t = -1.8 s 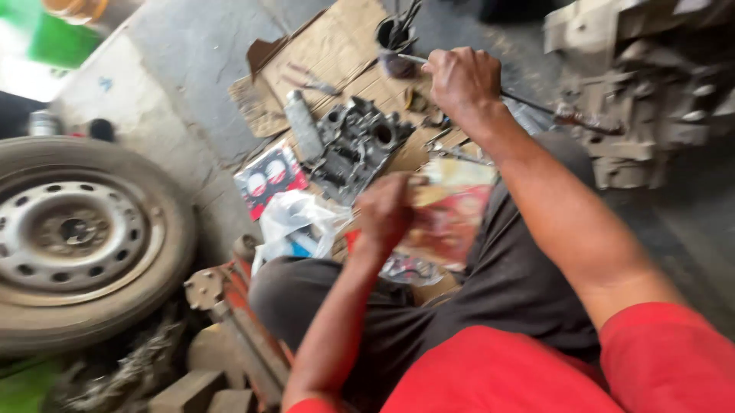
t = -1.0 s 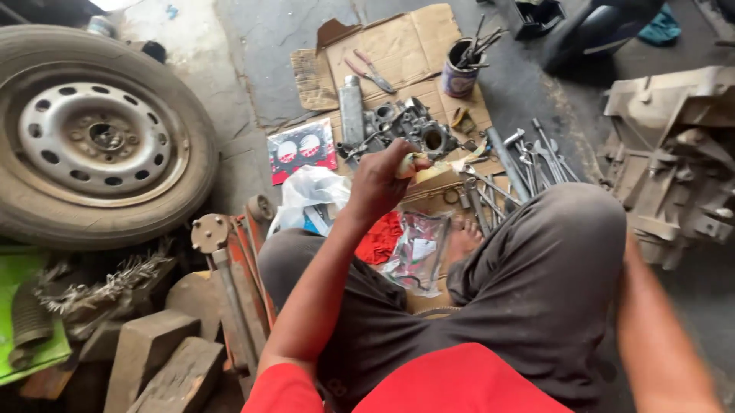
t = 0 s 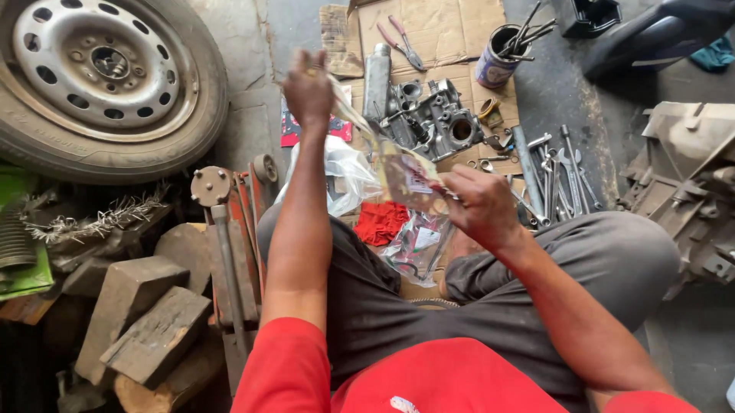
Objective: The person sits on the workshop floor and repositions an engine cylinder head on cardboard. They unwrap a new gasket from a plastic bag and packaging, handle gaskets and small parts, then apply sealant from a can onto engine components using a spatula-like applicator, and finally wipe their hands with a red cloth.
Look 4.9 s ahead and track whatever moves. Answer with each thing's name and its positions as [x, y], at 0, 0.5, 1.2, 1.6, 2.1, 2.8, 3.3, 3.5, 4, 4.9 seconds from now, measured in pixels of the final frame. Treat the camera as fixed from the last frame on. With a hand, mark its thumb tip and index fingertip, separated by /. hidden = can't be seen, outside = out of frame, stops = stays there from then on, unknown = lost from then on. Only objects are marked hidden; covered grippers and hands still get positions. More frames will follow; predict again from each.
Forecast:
red and yellow gasket kit packet: [411, 178] [483, 159] [534, 142] [485, 172] [413, 236] [384, 220] [367, 220] [357, 215] [341, 225] [338, 203]
torn plastic wrapper strip: [345, 106] [351, 204] [392, 257] [368, 256] hidden hidden hidden hidden hidden hidden
red cloth: [380, 221] [380, 221] [385, 221] [387, 224] [311, 206] [299, 194] stops
white plastic carrier bag: [339, 174] [339, 174] [339, 174] [339, 174] [267, 194] [279, 186] stops
clear bag of rubber seals: [416, 244] [416, 244] [416, 244] [416, 244] [416, 244] [416, 244] [416, 244] [438, 230] [422, 241] [422, 242]
bunch of small gaskets: hidden hidden hidden hidden hidden hidden [368, 196] [377, 202] [377, 202] [383, 194]
left hand: [318, 50]/[310, 61] [387, 164]/[375, 165] [408, 246]/[398, 239] [366, 229]/[369, 212] [257, 206]/[252, 214] [366, 221]/[368, 231] [345, 200]/[339, 201] [341, 200]/[337, 198] [341, 197]/[336, 196] [375, 205]/[363, 203]
right hand: [436, 189]/[445, 188] [520, 170]/[514, 160] [582, 160]/[572, 149] [537, 176]/[526, 168] [431, 221]/[428, 227] [405, 212]/[398, 214] [391, 238]/[388, 237] [386, 249]/[385, 252] [395, 259]/[405, 261] [598, 277]/[688, 263]

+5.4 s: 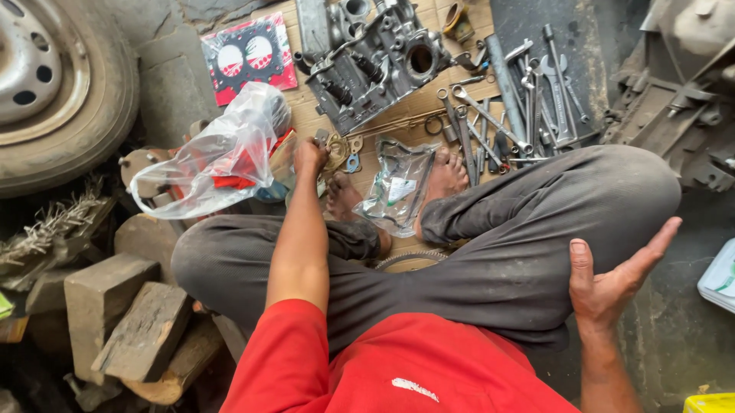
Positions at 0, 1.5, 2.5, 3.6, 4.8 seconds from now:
bunch of small gaskets: [338, 150] [351, 152] [298, 145] stops
tan paper flange gasket: hidden hidden [305, 105] [381, 77] [401, 130]
brass thermostat housing: [457, 22] [457, 22] [457, 22] [458, 82] [402, 132]
left hand: [329, 150]/[318, 149] [341, 145]/[334, 138] [297, 97]/[311, 89] [365, 58]/[373, 49] [394, 103]/[391, 95]
right hand: [574, 242]/[672, 225] [574, 238]/[673, 223] [497, 41]/[503, 15] [463, 110]/[464, 80] [422, 135]/[406, 116]

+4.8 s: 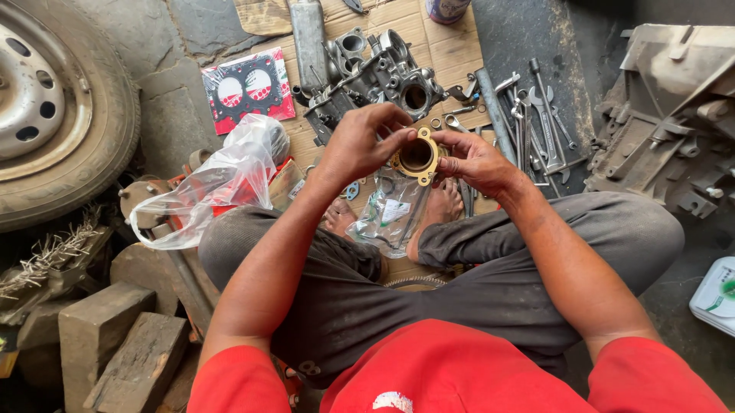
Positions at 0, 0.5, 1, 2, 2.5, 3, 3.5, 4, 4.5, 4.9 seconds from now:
clear bag of rubber seals: [388, 212] [388, 212] [388, 212] [388, 212] [404, 215] [354, 202] [199, 54] [248, 68] [217, 77] [217, 77]
tan paper flange gasket: [417, 156] [412, 147] [405, 132] [396, 130] [454, 140] [442, 156] [409, 167] [400, 180] stops
brass thermostat housing: [418, 157] [418, 148] [420, 136] [412, 131] [463, 129] [444, 153] [415, 167] [410, 176] stops
left hand: [412, 131]/[408, 123] [415, 124]/[406, 128] [408, 111]/[405, 114] [403, 117]/[408, 113] [402, 226]/[403, 202] [323, 213]/[326, 213] [196, 65]/[199, 56] [223, 76]/[217, 60] [369, 128]/[371, 112] [391, 127]/[390, 115]
right hand: [438, 161]/[420, 141] [442, 149]/[423, 131] [452, 122]/[428, 118] [436, 127]/[427, 113] [475, 119]/[477, 104] [444, 149]/[447, 134] [411, 179]/[416, 158] [439, 150]/[435, 145] [442, 144]/[431, 141] [444, 137]/[441, 132]

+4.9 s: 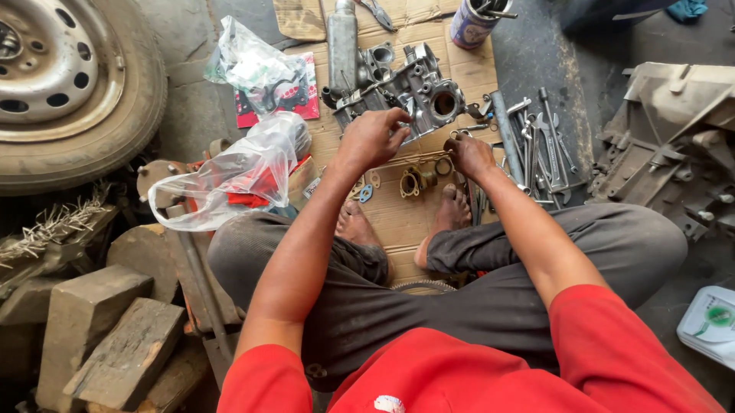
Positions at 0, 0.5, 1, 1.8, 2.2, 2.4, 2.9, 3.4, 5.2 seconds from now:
white plastic carrier bag: [235, 174] [235, 174] [235, 174] [235, 174] [235, 174] [235, 174] [235, 174] [235, 174] [237, 197]
black rubber seal ring: [443, 166] [454, 170] [462, 140] [453, 114] [445, 120] stops
left hand: [408, 131]/[407, 121] [420, 142]/[415, 136] [466, 131]/[453, 131] [449, 118]/[440, 119] [425, 105]/[413, 121] [434, 112]/[428, 118] [432, 133]/[430, 126] [427, 140]/[433, 117] [252, 196]/[236, 192]
right hand: [448, 153]/[445, 148] [459, 165]/[459, 159] [467, 135]/[468, 131] [461, 114]/[456, 113] [455, 118]/[451, 118] [448, 115]/[445, 115] [446, 118]/[456, 114] [449, 113]/[459, 112] unknown

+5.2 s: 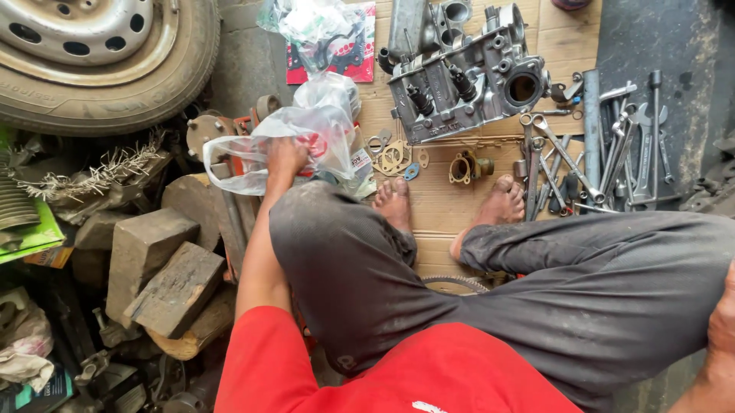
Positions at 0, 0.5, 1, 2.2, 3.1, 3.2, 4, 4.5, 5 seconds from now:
white plastic carrier bag: [293, 140] [330, 134] [326, 128] [338, 108] stops
white sealant box: hidden hidden hidden [268, 129] outside outside outside outside outside
blue and white tin can: [571, 3] [571, 3] [571, 3] [571, 3] [571, 3] [571, 3] [571, 3] outside outside
left hand: [307, 140]/[292, 134] [340, 152]/[328, 148] [337, 137]/[325, 139] [282, 137]/[259, 121] outside outside outside outside outside

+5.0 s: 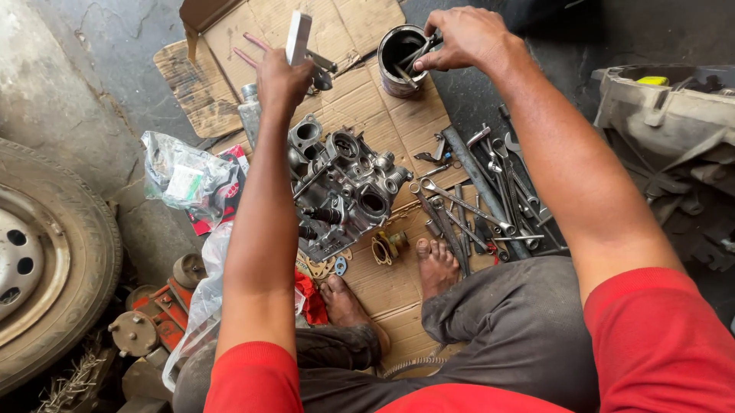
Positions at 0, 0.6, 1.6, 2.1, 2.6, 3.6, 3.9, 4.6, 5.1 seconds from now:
white sealant box: [299, 39] [255, 92] [234, 207] [244, 206] [242, 207] [250, 218] [252, 218] [246, 223] [258, 224]
blue and white tin can: [403, 61] [402, 69] [402, 69] [402, 69] [402, 69] [402, 69] [413, 61] [430, 91] [422, 95]
bunch of long bolts: [420, 54] [418, 56] [408, 42] [405, 38] [402, 35] [356, 81] stops
flat metal bracket: [320, 69] [324, 99] stops
left hand: [311, 67]/[307, 69] [269, 110]/[254, 105] [250, 214]/[234, 200] [257, 216]/[244, 197] [254, 219]/[238, 196] [255, 232]/[246, 202] [259, 230]/[248, 200] [254, 235]/[240, 204] [261, 242]/[248, 207]
right hand: [417, 75]/[431, 32] [411, 110]/[430, 12] [392, 35]/[397, 33] unknown

